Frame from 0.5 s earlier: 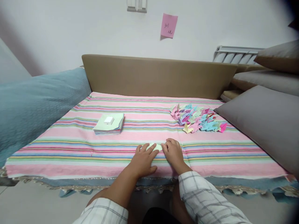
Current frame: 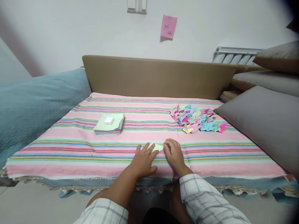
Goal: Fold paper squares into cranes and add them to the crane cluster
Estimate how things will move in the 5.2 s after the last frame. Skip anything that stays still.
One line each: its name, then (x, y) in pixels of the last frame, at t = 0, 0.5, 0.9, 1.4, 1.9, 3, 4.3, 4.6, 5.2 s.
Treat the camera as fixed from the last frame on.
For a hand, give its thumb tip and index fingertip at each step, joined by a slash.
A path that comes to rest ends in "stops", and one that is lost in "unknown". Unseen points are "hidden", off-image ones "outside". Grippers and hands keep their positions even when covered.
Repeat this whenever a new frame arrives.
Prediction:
right hand: (165, 146)/(163, 145) (166, 152)/(162, 150) (162, 154)/(158, 146) (157, 154)/(154, 143) (157, 155)/(153, 144) (157, 156)/(152, 149) (160, 153)/(157, 152) stops

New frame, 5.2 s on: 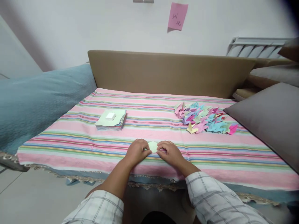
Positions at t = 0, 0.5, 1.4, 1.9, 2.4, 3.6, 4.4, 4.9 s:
left hand: (151, 153)/(149, 151) (152, 152)/(151, 150) (151, 149)/(149, 151) (150, 149)/(148, 149) (149, 148)/(154, 149) (149, 149)/(154, 150) (151, 156)/(156, 155) (152, 156)/(157, 152)
right hand: (158, 152)/(157, 151) (158, 151)/(157, 151) (157, 149)/(157, 150) (157, 148)/(158, 150) (157, 147)/(157, 149) (164, 150)/(158, 152) stops

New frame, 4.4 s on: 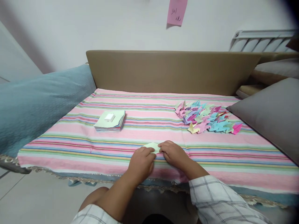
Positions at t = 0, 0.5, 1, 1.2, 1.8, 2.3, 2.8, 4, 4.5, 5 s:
left hand: (151, 158)/(156, 157) (152, 158)/(157, 154) (154, 156)/(157, 151) (161, 164)/(156, 151) (149, 160)/(156, 157) (148, 152)/(153, 153) (151, 156)/(152, 153) (151, 152)/(151, 153) (151, 151)/(150, 148) (151, 150)/(153, 149)
right hand: (166, 152)/(159, 153) (165, 150)/(158, 147) (163, 152)/(158, 151) (161, 155)/(157, 152) (164, 152)/(157, 150) (158, 153)/(156, 152) (158, 154)/(157, 151) (156, 151)/(157, 151) (156, 149)/(157, 149) (157, 149)/(154, 147)

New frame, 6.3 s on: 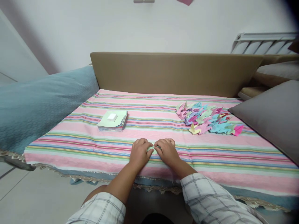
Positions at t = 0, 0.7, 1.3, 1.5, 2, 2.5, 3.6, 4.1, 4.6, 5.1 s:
left hand: (152, 150)/(153, 146) (151, 149)/(152, 149) (149, 150)/(151, 150) (149, 150)/(150, 152) (144, 152)/(144, 154) (143, 150)/(146, 149) (152, 157)/(157, 152) (152, 153)/(154, 154) (152, 148)/(146, 135) (155, 144)/(154, 145)
right hand: (156, 146)/(155, 148) (157, 149)/(156, 151) (157, 150)/(156, 152) (157, 150)/(157, 152) (161, 152)/(157, 152) (162, 153)/(157, 153) (163, 153)/(158, 152) (158, 154)/(156, 152) (158, 146)/(157, 147) (156, 144)/(156, 149)

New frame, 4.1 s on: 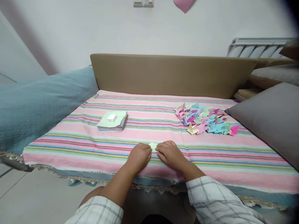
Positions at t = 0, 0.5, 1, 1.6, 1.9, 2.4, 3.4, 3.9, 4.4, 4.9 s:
left hand: (151, 152)/(153, 153) (151, 147)/(145, 135) (154, 144)/(153, 144) (156, 152)/(153, 149) (152, 150)/(152, 139) (153, 149)/(153, 150) (152, 153)/(150, 155) (151, 152)/(150, 153) (150, 151)/(154, 153) (152, 151)/(153, 152)
right hand: (158, 153)/(155, 151) (157, 145)/(156, 146) (155, 144)/(156, 148) (157, 144)/(158, 142) (159, 146)/(160, 145) (159, 147)/(157, 147) (157, 151)/(157, 152) (156, 150)/(157, 152) (157, 150)/(156, 149) (158, 151)/(156, 149)

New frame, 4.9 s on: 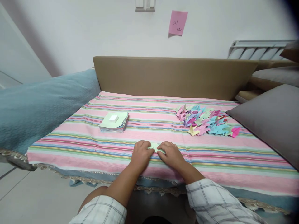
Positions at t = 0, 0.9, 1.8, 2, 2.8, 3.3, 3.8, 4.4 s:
pale green folded origami paper: (155, 147) (159, 150) (160, 150) (160, 150) (160, 152) (160, 151) stops
left hand: (153, 152)/(154, 152) (154, 154)/(158, 150) (156, 156)/(160, 150) (155, 154)/(160, 150) (158, 158)/(158, 157) (160, 157)/(157, 157) (157, 154)/(157, 156) (157, 153)/(159, 153)
right hand: (159, 151)/(157, 149) (167, 156)/(159, 154) (165, 147)/(158, 146) (166, 147)/(161, 147) (165, 155)/(159, 150) (164, 156)/(162, 153) (163, 153)/(163, 154) (163, 152)/(160, 149)

